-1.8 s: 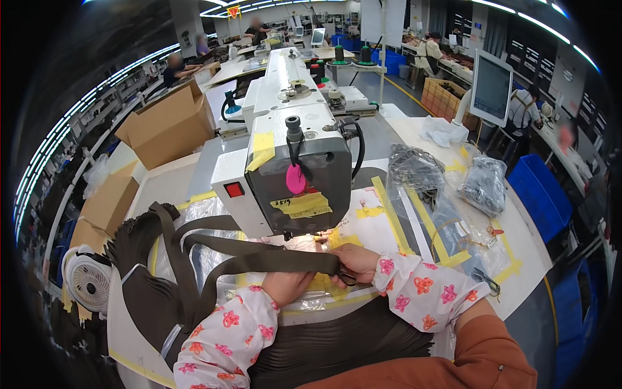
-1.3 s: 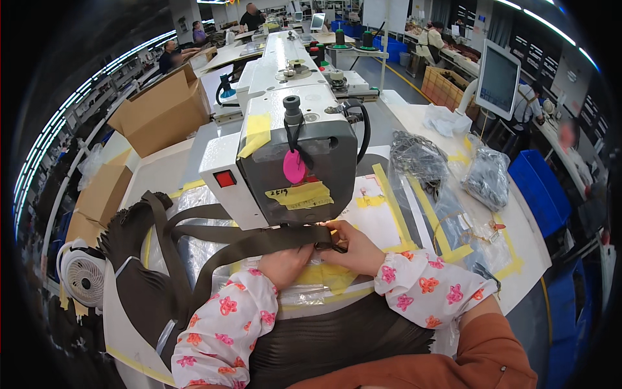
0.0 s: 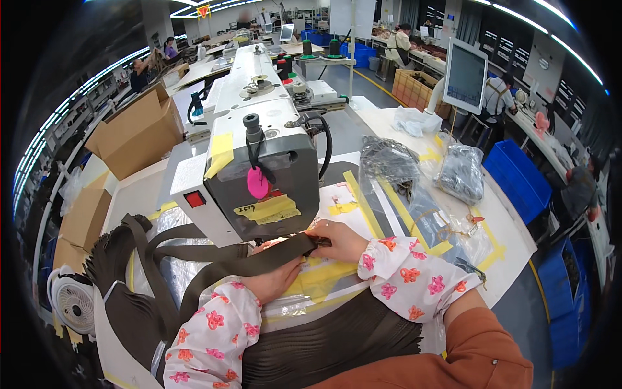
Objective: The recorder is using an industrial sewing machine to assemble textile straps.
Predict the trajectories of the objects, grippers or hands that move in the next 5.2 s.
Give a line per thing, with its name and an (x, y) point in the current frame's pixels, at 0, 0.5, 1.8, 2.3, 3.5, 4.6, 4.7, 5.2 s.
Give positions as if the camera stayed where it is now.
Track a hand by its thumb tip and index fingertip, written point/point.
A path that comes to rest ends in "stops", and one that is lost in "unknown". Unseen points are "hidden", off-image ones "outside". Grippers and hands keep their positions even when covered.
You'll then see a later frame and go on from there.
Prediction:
dark olive webbing strap with hook: (228, 267) (219, 267) (208, 254) (206, 254) (202, 257) (196, 250) (196, 248) (192, 253)
left hand: (297, 266)/(301, 250) (296, 265)/(301, 252) (285, 264)/(299, 253) (288, 259)/(297, 250) (286, 263)/(291, 253) (274, 248)/(282, 243) (274, 248)/(282, 242) (280, 258)/(285, 250)
right hand: (315, 253)/(305, 233) (312, 255)/(306, 242) (318, 254)/(308, 249) (314, 253)/(308, 249) (316, 257)/(309, 254) (313, 245)/(303, 241) (313, 246)/(303, 241) (312, 256)/(300, 246)

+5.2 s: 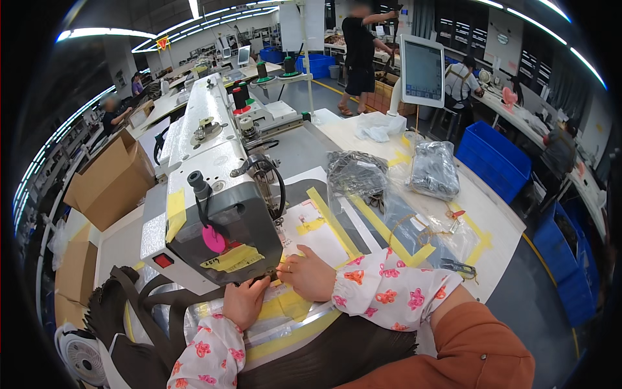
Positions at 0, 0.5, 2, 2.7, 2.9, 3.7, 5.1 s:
dark olive webbing strap with hook: (180, 300) (184, 300) (200, 294) (163, 298) (160, 296) hidden (166, 299)
left hand: (264, 291)/(267, 282) (268, 297)/(268, 294) (172, 300)/(165, 293) (135, 303)/(132, 294) (134, 307)/(131, 294) (201, 314)/(195, 298) (267, 337)/(265, 323)
right hand: (295, 283)/(282, 276) (292, 288)/(286, 284) (276, 277)/(278, 277) (209, 315)/(212, 309) (204, 371)/(206, 364) (231, 370)/(222, 357) (301, 330)/(311, 328)

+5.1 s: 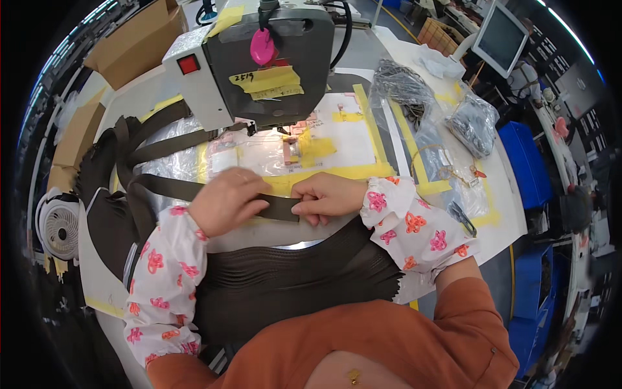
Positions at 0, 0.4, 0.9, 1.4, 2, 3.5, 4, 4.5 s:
dark olive webbing strap: (175, 188) (186, 194) (195, 188) (179, 191) (190, 184) (189, 186) (187, 187) (194, 186)
metal snap hook: hidden hidden (408, 104) (312, 162) hidden (299, 176) (298, 172) (317, 175)
left hand: (257, 207)/(261, 190) (299, 188)/(293, 187) (307, 186)/(297, 187) (275, 162)/(272, 165) (277, 168)/(275, 170) (291, 168)/(285, 172) (288, 170)/(287, 174) (302, 175)/(303, 167)
right hand: (297, 208)/(307, 211) (408, 115)/(408, 108) (406, 105)/(406, 102) (314, 161)/(313, 154) (279, 172)/(283, 158) (294, 159)/(301, 174) (298, 166)/(303, 169) (301, 144)/(296, 156)

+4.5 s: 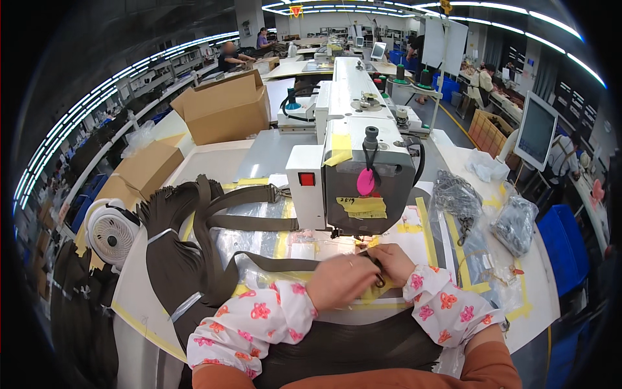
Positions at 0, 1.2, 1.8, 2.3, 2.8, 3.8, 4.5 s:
dark olive webbing strap: (272, 265) (292, 254) (286, 255) (296, 243) (279, 243) (277, 244) (272, 243)
metal snap hook: (378, 276) (379, 252) (371, 255) hidden hidden hidden hidden
left hand: (371, 276)/(372, 270) (354, 264)/(362, 255) (356, 270)/(363, 259) (356, 276)/(369, 266) (346, 261)/(360, 254) (347, 261)/(353, 254) (344, 255)/(349, 250)
right hand: (369, 248)/(363, 257) (371, 260)/(371, 241) (371, 262)/(369, 247) (371, 264)/(367, 254) stops

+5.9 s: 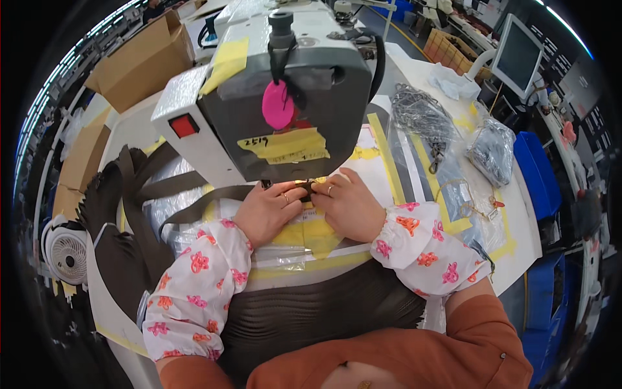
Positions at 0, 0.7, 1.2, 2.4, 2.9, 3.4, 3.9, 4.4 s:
dark olive webbing strap: (199, 206) (201, 205) (201, 202) (180, 171) (180, 177) hidden hidden hidden
dark olive webbing strap: hidden hidden hidden hidden hidden (280, 275) (200, 226) (200, 227)
left hand: (292, 213)/(297, 206) (280, 197)/(285, 197) (261, 183)/(262, 178) (174, 186)/(182, 194) (157, 200)/(157, 179) (230, 264)/(222, 268) (286, 265)/(285, 251) (314, 244)/(306, 243)
right hand: (329, 212)/(318, 203) (316, 197)/(315, 199) (315, 191)/(313, 193) (265, 214)/(261, 211) (301, 273)/(296, 261) (331, 282)/(331, 264) (311, 268)/(315, 270) (434, 157)/(440, 155)

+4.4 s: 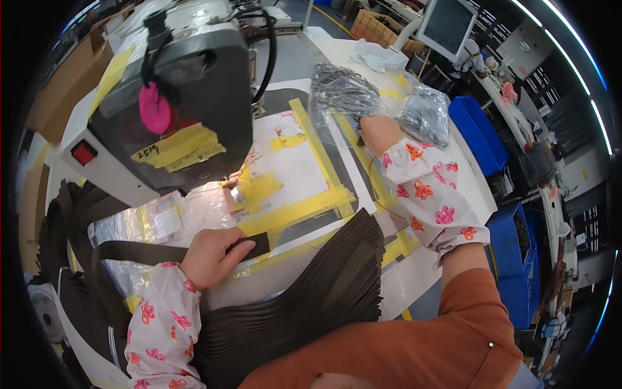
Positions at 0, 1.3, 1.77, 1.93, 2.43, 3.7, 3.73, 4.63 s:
dark olive webbing strap: (136, 252) (138, 247) (153, 246) (142, 250) (158, 250) (166, 243) (167, 240) (169, 217)
metal snap hook: (362, 134) (262, 205) (272, 218) (268, 225) hidden (279, 219) (281, 215) (265, 183)
left hand: (249, 244)/(242, 244) (238, 215)/(232, 203) (245, 211)/(235, 203) (238, 216)/(235, 208) (259, 232)/(248, 211) (254, 240)/(257, 227) (262, 251)/(269, 238) (230, 213)/(241, 196)
right hand: (363, 131)/(369, 129) (253, 206)/(257, 197) (249, 194)/(253, 213) (251, 205)/(256, 225) (260, 197)/(259, 216) (250, 190)/(250, 204) (251, 185)/(249, 201) (252, 198)/(249, 176)

